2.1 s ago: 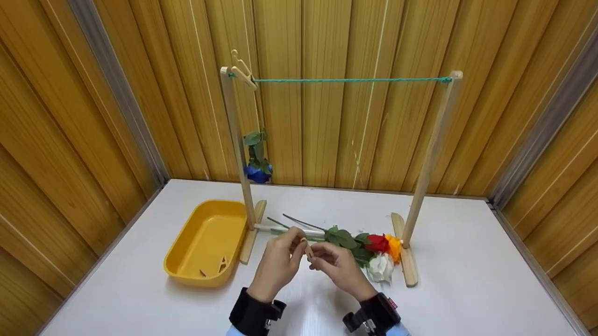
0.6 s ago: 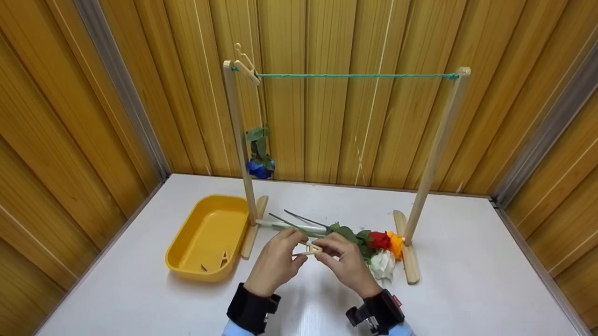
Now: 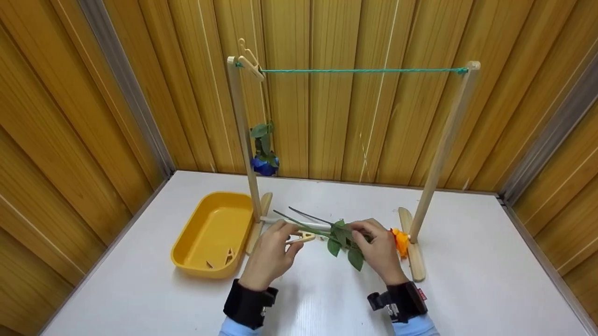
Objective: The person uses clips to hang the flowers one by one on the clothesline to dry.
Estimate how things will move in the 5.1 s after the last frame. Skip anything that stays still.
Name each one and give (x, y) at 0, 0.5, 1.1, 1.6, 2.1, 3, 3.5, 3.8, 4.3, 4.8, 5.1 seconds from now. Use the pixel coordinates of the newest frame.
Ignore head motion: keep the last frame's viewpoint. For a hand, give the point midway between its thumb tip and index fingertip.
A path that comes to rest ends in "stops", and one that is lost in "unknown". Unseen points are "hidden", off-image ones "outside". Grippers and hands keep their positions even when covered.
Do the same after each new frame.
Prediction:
red rose: (344, 230) (344, 230) (346, 227) (350, 215) (357, 224) (358, 268) (357, 279) (356, 279) (349, 277) stops
right hand: (355, 232) (359, 228) (363, 232) (367, 215) (375, 227) (377, 274) (377, 287) (376, 285) (356, 268) (332, 270) (329, 275)

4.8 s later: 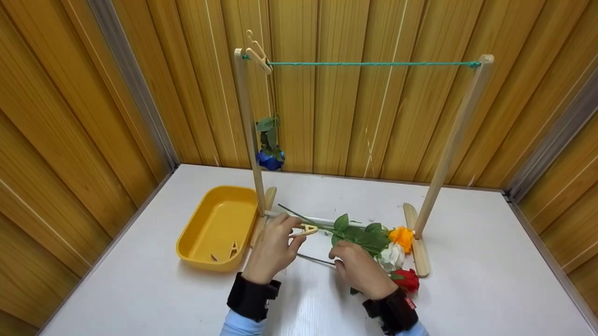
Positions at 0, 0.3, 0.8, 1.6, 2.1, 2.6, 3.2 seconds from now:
beige clothespin: (307, 230) (307, 230) (308, 230) (307, 230) (305, 220) (304, 217) (310, 202)
red rose: (353, 271) (355, 271) (356, 272) (358, 274) (363, 256) (351, 235) (348, 222)
left hand: (309, 234) (309, 235) (310, 235) (310, 235) (309, 224) (307, 217) (315, 203)
right hand: (337, 265) (334, 270) (337, 279) (339, 275) (344, 247) (346, 231) (348, 212)

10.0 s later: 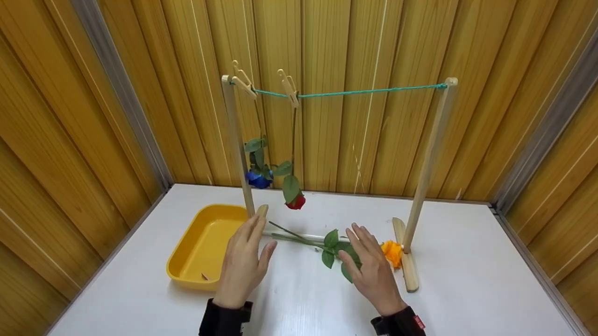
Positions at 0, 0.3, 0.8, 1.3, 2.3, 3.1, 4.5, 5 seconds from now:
left hand: (275, 232) (281, 238) (272, 239) (245, 238) (234, 268) stops
right hand: (348, 244) (345, 247) (331, 255) (304, 249) (254, 260) (247, 266) (243, 276) (244, 275)

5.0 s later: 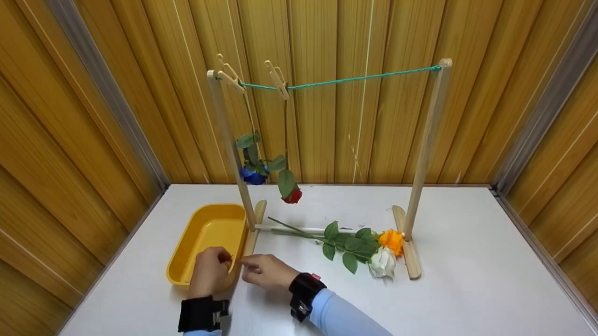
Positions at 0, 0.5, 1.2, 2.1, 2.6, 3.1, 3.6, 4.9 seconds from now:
beige clothespin: (227, 259) (236, 241) (290, 238) (319, 249) (320, 246) (318, 246) (314, 238) (308, 236)
left hand: (235, 266) (243, 249) (292, 244) (319, 253) (318, 249) (319, 252) (312, 245) (308, 241)
right hand: (245, 273) (263, 256) (298, 236) (325, 253) (329, 251) (328, 250) (347, 239) (339, 254)

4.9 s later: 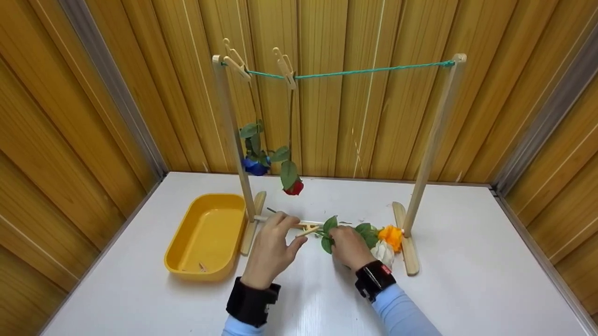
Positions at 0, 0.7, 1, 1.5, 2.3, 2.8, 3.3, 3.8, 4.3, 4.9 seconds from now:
white rose: (336, 235) (339, 234) (343, 232) (349, 232) (351, 236) (353, 232) (358, 227) (351, 252) (346, 274) (344, 282)
right hand: (338, 248) (344, 242) (350, 240) (353, 241) (359, 243) (361, 239) (364, 231) (350, 254) (347, 277) (339, 278)

